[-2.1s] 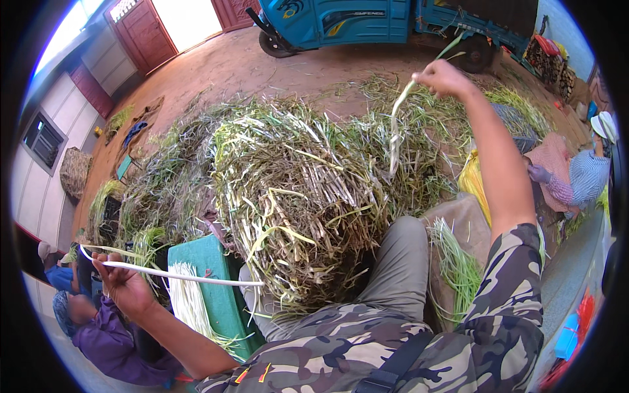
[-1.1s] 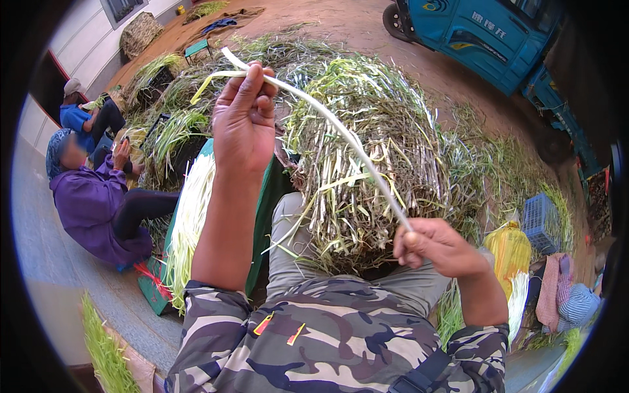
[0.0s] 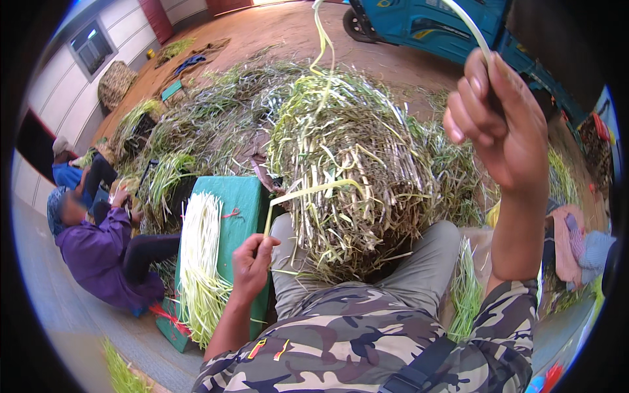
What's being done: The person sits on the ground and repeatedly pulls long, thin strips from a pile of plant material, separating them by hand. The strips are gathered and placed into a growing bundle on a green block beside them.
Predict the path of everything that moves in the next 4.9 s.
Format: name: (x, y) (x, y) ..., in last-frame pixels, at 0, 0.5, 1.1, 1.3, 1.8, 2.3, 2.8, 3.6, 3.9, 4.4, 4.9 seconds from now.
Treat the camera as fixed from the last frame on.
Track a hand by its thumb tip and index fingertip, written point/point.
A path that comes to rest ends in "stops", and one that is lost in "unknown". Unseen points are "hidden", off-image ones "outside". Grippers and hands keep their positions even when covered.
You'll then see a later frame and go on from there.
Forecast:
peeled white stalk: (460, 12) outside (493, 25) (494, 34) (497, 39) (497, 41) (505, 35) (528, 55) (541, 67) (537, 53) (423, 84)
yellow leaf strip: (310, 191) (488, 139) hidden hidden hidden hidden hidden hidden hidden hidden hidden
short pale plant scrap: hidden hidden hidden hidden hidden hidden hidden (409, 117) (481, 95) hidden hidden
left hand: (270, 241)/(277, 245) (411, 172)/(396, 173) (385, 122)/(409, 117) (382, 129)/(396, 127) (373, 136)/(389, 132) (368, 139)/(387, 134) (365, 139)/(385, 138) (435, 102)/(426, 107) (484, 107)/(473, 112) (430, 127)/(426, 118) (380, 22)/(415, 58)

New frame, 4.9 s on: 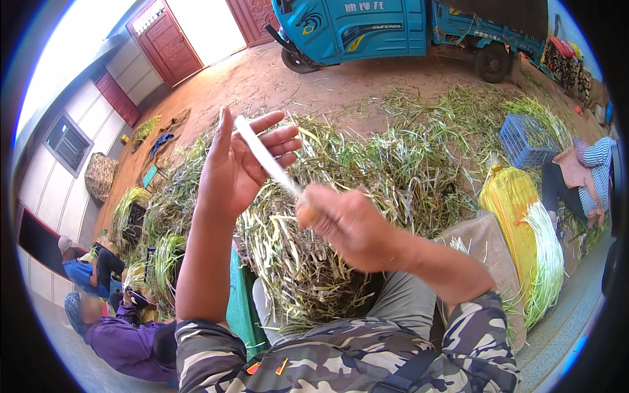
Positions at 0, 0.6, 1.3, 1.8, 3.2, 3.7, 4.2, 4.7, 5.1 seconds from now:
peeled white stalk: (267, 162) (172, 192) (235, 195) (246, 212) (221, 232) (224, 234) (195, 249) (227, 246) (220, 247)
pale stalk with green leaf: hidden hidden hidden hidden (297, 218) (323, 194) (319, 192) (264, 234) (259, 236)
left hand: (222, 112)/(281, 117) (159, 159)/(184, 147) (242, 186)/(259, 186) (260, 205)/(267, 208) (245, 225)/(241, 225) (247, 228)/(243, 222) (222, 244)/(222, 234) (265, 251)/(264, 239) (261, 246)/(256, 234)
right hand: (299, 216)/(309, 221) (314, 187)/(330, 164) (316, 188)/(332, 156) (302, 253)/(298, 215) (314, 237)/(314, 232) (338, 212)/(336, 207) (339, 219)/(325, 201) (289, 263)/(278, 246) (296, 266)/(287, 252)

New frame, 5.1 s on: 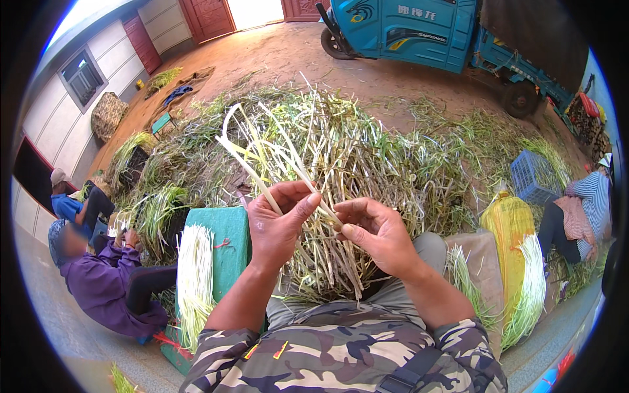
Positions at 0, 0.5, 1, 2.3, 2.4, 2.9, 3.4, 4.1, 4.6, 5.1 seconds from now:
peeled white stalk: (265, 192) (274, 196) (274, 194) (250, 182) (241, 181) (207, 173) (178, 169) (202, 193) (228, 199) (240, 199)
pale stalk with green leaf: (313, 189) (325, 191) (322, 193) (306, 185) (301, 183) (283, 175) (276, 167) (233, 172) (258, 186) (285, 191)
sheath with long green leaf: hidden hidden hidden hidden hidden hidden (416, 253) (394, 254) hidden hidden
left hand: (314, 198)/(308, 186) (322, 204)/(316, 190) (321, 206)/(319, 195) (305, 180)/(295, 169) (293, 173)/(283, 161) (238, 146)/(235, 137) (192, 139)/(194, 133) (168, 147)/(169, 141) (205, 150)/(208, 138) (225, 151)/(232, 140)
right hand: (343, 226)/(336, 211) (350, 227)/(346, 215) (348, 227)/(347, 216) (359, 231)/(357, 223) (366, 231)/(365, 225) (397, 239)/(402, 237) (429, 229)/(436, 227) (416, 239)/(413, 230) (359, 253)/(357, 209) (360, 252)/(352, 267)

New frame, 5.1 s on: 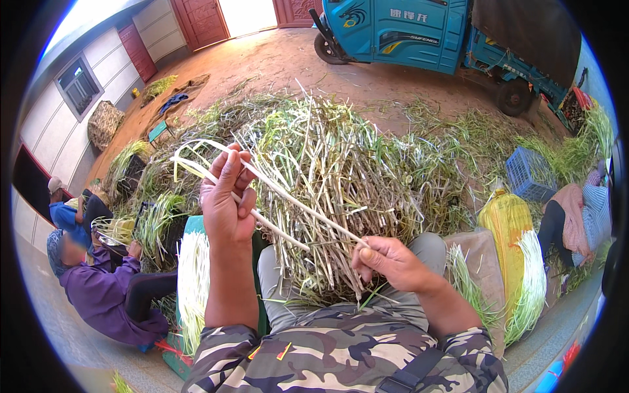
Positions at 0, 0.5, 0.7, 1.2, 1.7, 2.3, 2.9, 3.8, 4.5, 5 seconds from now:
peeled white stalk: (241, 203) (272, 226) (272, 240) (240, 211) (290, 203) (306, 190) (308, 186) (306, 178) (309, 152) (310, 151)
pale stalk with green leaf: (285, 195) (298, 206) (275, 220) (236, 200) (296, 199) (313, 185) (316, 184) (312, 176) (318, 150) (316, 149)
yellowish stalk with dry sheath: hidden hidden hidden hidden (342, 235) (348, 227) (346, 224) (407, 196) (498, 81) hidden
left hand: (225, 156)/(231, 146) (242, 175)/(268, 168) (237, 185)/(267, 178) (221, 186)/(244, 196) (311, 192)/(310, 195) (336, 188)/(330, 185) (337, 195)/(332, 187) (331, 179)/(331, 178) (330, 160)/(328, 159) (331, 161)/(326, 161)
right hand: (360, 252)/(353, 267) (346, 241)/(352, 260) (326, 260)/(340, 263) (347, 229)/(353, 223) (338, 224)/(351, 220) (344, 219)/(346, 215) (346, 221)/(343, 218) (397, 173)/(381, 164) (512, 88)/(475, 73) unknown

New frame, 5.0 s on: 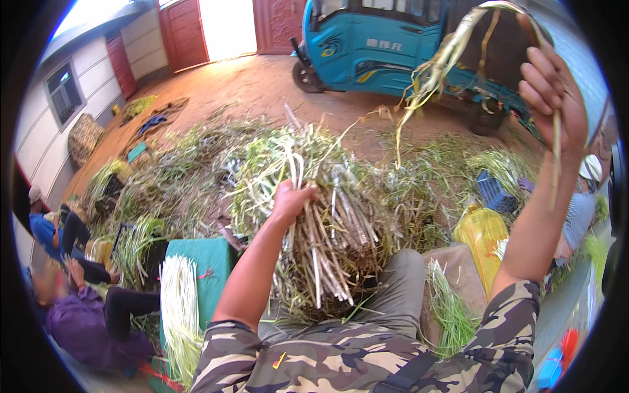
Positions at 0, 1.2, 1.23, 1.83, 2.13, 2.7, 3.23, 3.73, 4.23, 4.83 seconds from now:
peeled white stalk: (294, 177) (292, 201) (292, 200) (297, 205) (282, 187) (251, 192) (218, 181) (296, 208) (290, 215) (291, 221)
pale stalk with green leaf: (300, 175) (298, 198) (299, 198) (301, 203) (286, 187) (255, 191) (222, 179) (300, 206) (295, 214) (296, 220)
yellowish stalk with dry sheath: (521, 15) (338, 214) (338, 214) (337, 220) (353, 214) (428, 179) (396, 193) (346, 214) (331, 222) (334, 217)
left hand: (314, 186)/(309, 186) (327, 201)/(322, 195) (330, 203)/(324, 196) (325, 209)/(318, 209) (314, 189)/(302, 191) (277, 185)/(265, 190) (249, 169)/(256, 161) (335, 210)/(339, 207) (331, 225)/(330, 212) (336, 237)/(335, 221)
right hand: (546, 46)/(516, 23) (344, 254)/(333, 249) (344, 253)/(334, 250) (351, 249)/(340, 257) (368, 240)/(358, 249) (438, 217)/(420, 223) (405, 239)/(391, 238) (361, 249)/(355, 250) (350, 263)/(347, 256) (345, 246)/(329, 245)

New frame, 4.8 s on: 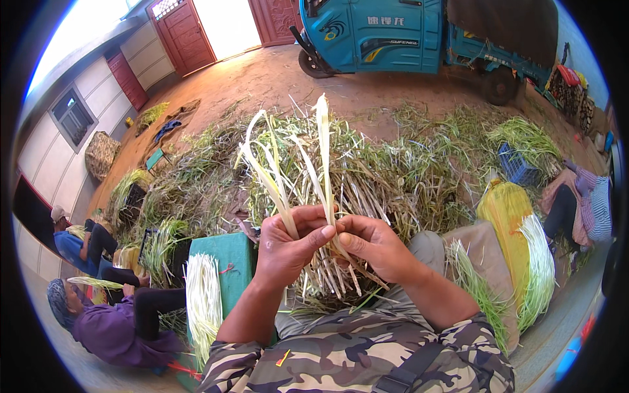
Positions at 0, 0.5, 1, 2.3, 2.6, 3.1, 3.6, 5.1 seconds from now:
peeled white stalk: (284, 214) (282, 213) (274, 212) (271, 211) (275, 209) (278, 208) (278, 207) (195, 157)
pale stalk with green leaf: (289, 212) (287, 211) (278, 210) (275, 209) (278, 207) (281, 206) (281, 205) (198, 155)
yellowish stalk with dry sheath: (329, 206) (328, 206) (331, 210) (316, 205) (319, 208) (322, 206) (321, 199) (281, 148)
left hand: (331, 228)/(332, 210) (331, 224)/(328, 206) (323, 218)/(318, 201) (315, 211)/(310, 196) (319, 214)/(314, 201) (323, 206)/(313, 196) (325, 206)/(315, 195) (188, 113)/(188, 112)
right hand: (341, 236)/(327, 235) (339, 229)/(336, 229) (350, 214)/(350, 216) (328, 244)/(327, 233) (329, 248)/(330, 241) (332, 237)/(339, 216) (351, 227)/(352, 221) (427, 222)/(426, 218)

